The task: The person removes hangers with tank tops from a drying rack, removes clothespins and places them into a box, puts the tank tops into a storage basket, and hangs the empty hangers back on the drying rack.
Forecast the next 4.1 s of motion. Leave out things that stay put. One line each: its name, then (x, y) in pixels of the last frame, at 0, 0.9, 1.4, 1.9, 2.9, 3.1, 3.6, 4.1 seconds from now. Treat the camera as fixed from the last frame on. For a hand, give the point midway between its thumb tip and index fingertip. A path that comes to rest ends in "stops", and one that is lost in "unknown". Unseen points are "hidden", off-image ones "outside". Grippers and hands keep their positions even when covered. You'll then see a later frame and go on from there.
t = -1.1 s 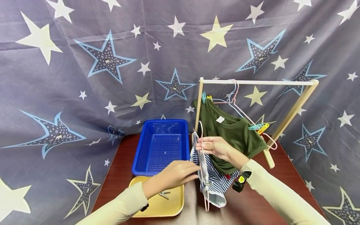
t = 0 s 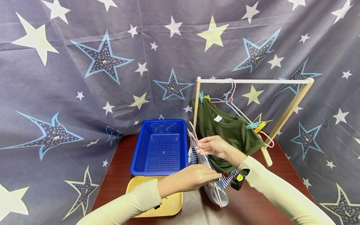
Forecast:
left hand: (212, 178) (210, 184) (208, 185) (209, 186) (207, 184) (206, 184) stops
right hand: (193, 144) (192, 150) stops

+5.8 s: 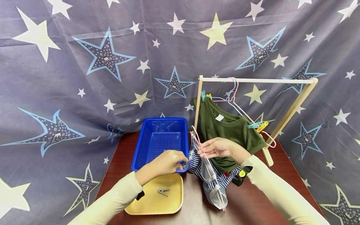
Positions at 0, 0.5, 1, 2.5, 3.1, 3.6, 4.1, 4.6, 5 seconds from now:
pink clothes hanger: (206, 162) (209, 163) (210, 163) (211, 164) (211, 164) (212, 163) (218, 163) stops
gray clothespin: (183, 164) (175, 166) (175, 174) hidden hidden (173, 191) stops
left hand: (181, 164) (171, 165) (171, 173) (170, 190) (168, 188) (166, 191) stops
right hand: (196, 149) (198, 149) (201, 150) (201, 152) (201, 152) (202, 151) (207, 153) stops

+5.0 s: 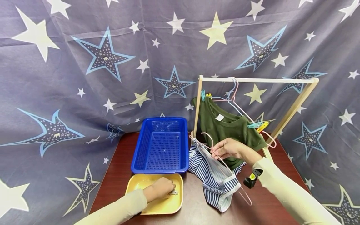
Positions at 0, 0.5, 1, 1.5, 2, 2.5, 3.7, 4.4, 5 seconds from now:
pink clothes hanger: (218, 162) (219, 162) (222, 156) (223, 147) (221, 145) (221, 145) (222, 142) (222, 144) (224, 146)
navy and white striped tank top: (213, 176) (214, 175) (215, 174) (219, 167) (218, 165) (218, 164) (217, 162) stops
left hand: (166, 192) (174, 188) (184, 167) (187, 135) (182, 135) (183, 140) (182, 135) (180, 135) (174, 134)
right hand: (208, 153) (207, 152) (215, 147) (218, 139) (215, 137) (214, 135) (215, 133) (214, 136) (217, 138)

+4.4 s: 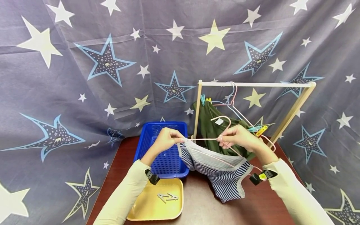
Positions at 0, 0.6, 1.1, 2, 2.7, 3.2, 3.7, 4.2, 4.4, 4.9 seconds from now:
pink clothes hanger: (222, 148) (224, 150) (227, 150) (229, 152) (224, 139) (218, 134) (215, 125) (223, 132) (228, 140) (236, 150)
navy and white striped tank top: (216, 167) (215, 166) (213, 164) (213, 164) (211, 160) (213, 169) (211, 173) stops
left hand: (180, 139) (174, 138) (170, 137) (169, 137) (167, 135) (176, 137) (183, 146) (181, 146) (181, 146) (184, 144)
right hand: (214, 140) (217, 142) (221, 142) (223, 144) (225, 134) (219, 129) (219, 119) (224, 125) (227, 131) (233, 140)

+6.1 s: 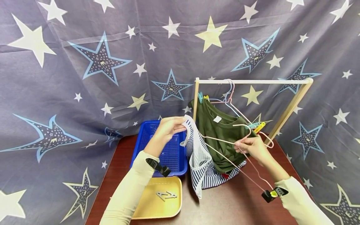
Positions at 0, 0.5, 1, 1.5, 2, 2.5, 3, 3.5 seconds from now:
navy and white striped tank top: (200, 159) (199, 151) (200, 145) (201, 136) (196, 125) (188, 112) (179, 101) hidden
left hand: (181, 119) (180, 110) (186, 102) (190, 87) (187, 64) (174, 41) (157, 22) unknown

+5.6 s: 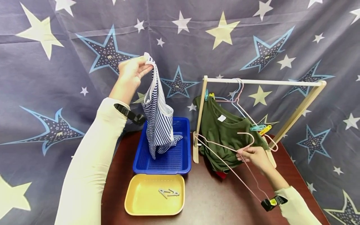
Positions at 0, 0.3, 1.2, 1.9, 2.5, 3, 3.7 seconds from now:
navy and white striped tank top: (159, 116) (162, 122) (164, 138) (164, 145) (165, 145) stops
left hand: (144, 58) (148, 66) (151, 93) (155, 117) unknown

